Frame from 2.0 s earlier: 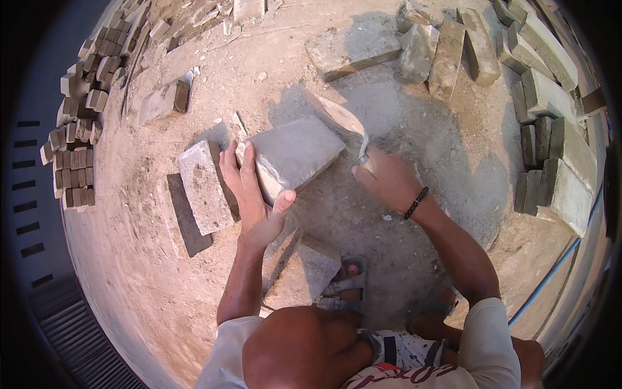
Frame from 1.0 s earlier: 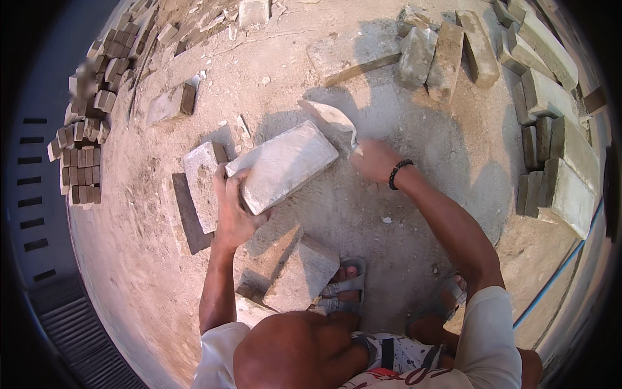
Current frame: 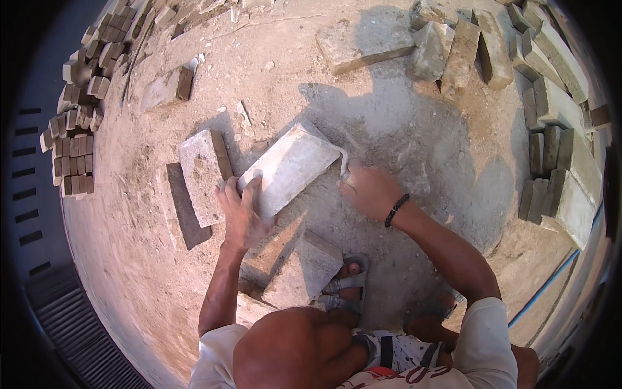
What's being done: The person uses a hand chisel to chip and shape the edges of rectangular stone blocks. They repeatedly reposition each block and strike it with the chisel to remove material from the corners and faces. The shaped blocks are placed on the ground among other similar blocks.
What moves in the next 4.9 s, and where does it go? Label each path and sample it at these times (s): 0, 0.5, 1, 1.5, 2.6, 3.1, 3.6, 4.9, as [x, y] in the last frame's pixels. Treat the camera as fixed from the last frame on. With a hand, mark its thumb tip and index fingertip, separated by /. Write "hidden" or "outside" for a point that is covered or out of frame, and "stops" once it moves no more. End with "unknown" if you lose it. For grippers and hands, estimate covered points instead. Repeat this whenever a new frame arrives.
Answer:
steel pointed trowel: [328, 145] [335, 151] [385, 160] [328, 170] [334, 149] [344, 151] [371, 139] [345, 120]
gray rectangular stone block: [289, 169] [295, 157] [302, 156] [312, 187] [315, 186] [320, 188] [321, 184] [284, 169]
left hand: [270, 217]/[257, 175] [288, 200]/[276, 146] [300, 179]/[293, 129] [295, 173]/[317, 162] [300, 185]/[308, 178] [304, 186]/[313, 178] [305, 177]/[319, 177] [248, 170]/[287, 162]
right hand: [340, 183]/[353, 171] [348, 202]/[360, 192] [376, 205]/[386, 196] [353, 214]/[362, 208] [361, 201]/[373, 186] [367, 197]/[378, 184] [394, 194]/[402, 179] [367, 168]/[376, 157]

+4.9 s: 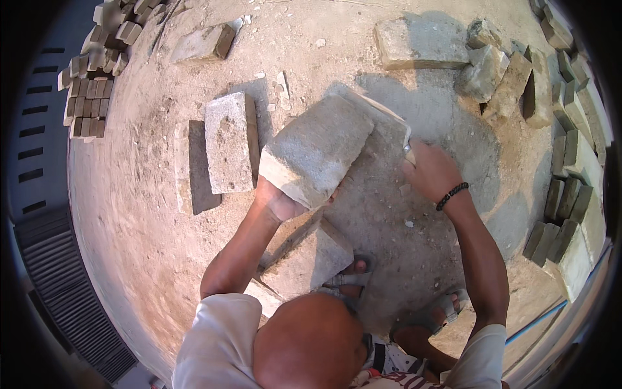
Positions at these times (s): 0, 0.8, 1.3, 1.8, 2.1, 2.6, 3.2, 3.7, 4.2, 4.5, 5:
steel pointed trowel: [389, 114] [380, 174] [429, 105] [411, 115] [408, 100] [392, 133] [422, 155] [327, 173] [328, 119] [328, 116] [297, 149]
gray rectangular stone block: [317, 149] [353, 110] [367, 104] [363, 110] [362, 106] [350, 128] [321, 160] [311, 153] [278, 151] [270, 151] [286, 152]
left hand: [278, 141]/[321, 142] [305, 105]/[354, 94] [315, 96]/[363, 88] [319, 103]/[359, 98] [313, 96]/[359, 94] [309, 108]/[359, 96] [301, 162]/[344, 159] [287, 160]/[328, 144] [261, 164]/[292, 143] [255, 165]/[285, 145] [253, 172]/[280, 150]
right hand: [401, 167]/[410, 159] [411, 223]/[423, 208] [435, 167]/[448, 158] [430, 182]/[442, 173] [431, 169]/[442, 157] [438, 181]/[446, 164] [399, 211]/[400, 207] [342, 221]/[349, 204] [346, 174]/[358, 165] [355, 168]/[365, 159] [347, 187]/[355, 172]

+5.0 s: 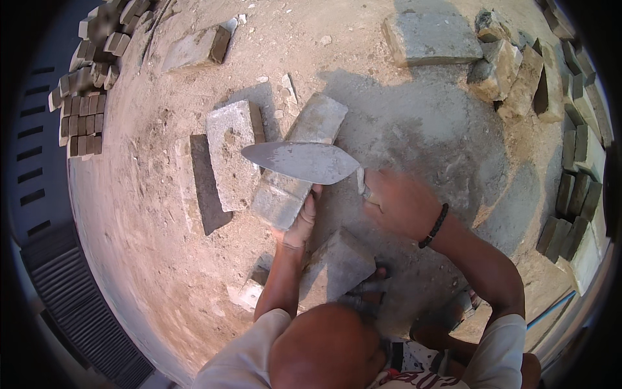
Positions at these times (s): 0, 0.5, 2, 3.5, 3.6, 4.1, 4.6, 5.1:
steel pointed trowel: [313, 162] [307, 163] [361, 140] [289, 111] [324, 93] [335, 101] [358, 158] [383, 138]
gray rectangular stone block: [299, 163] [299, 158] [305, 149] [263, 142] [267, 140] [260, 141] [255, 158] [301, 187]
left hand: [266, 186]/[293, 163] [263, 177]/[294, 153] [284, 167]/[321, 141] [238, 159]/[223, 167] [246, 155]/[229, 163] [242, 159]/[212, 157] [258, 195]/[238, 144] [298, 230]/[281, 144]
right hand: [369, 201]/[376, 185] [368, 208]/[372, 190] [382, 203]/[388, 187] [320, 163]/[327, 151] [337, 137]/[344, 129] [354, 159]/[361, 150] [372, 212]/[379, 202] [398, 209]/[400, 197]

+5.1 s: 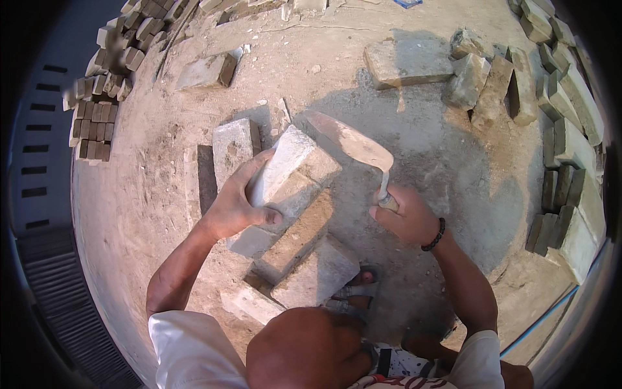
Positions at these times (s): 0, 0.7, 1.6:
steel pointed trowel: [362, 148] [469, 117] [578, 292]
gray rectangular stone block: [289, 187] [355, 203] [474, 260]
left hand: [284, 222]/[274, 152] [329, 184]/[360, 179] [464, 283]/[484, 215]
right hand: [376, 210]/[379, 200] [486, 176]/[496, 169] [547, 327]/[550, 328]

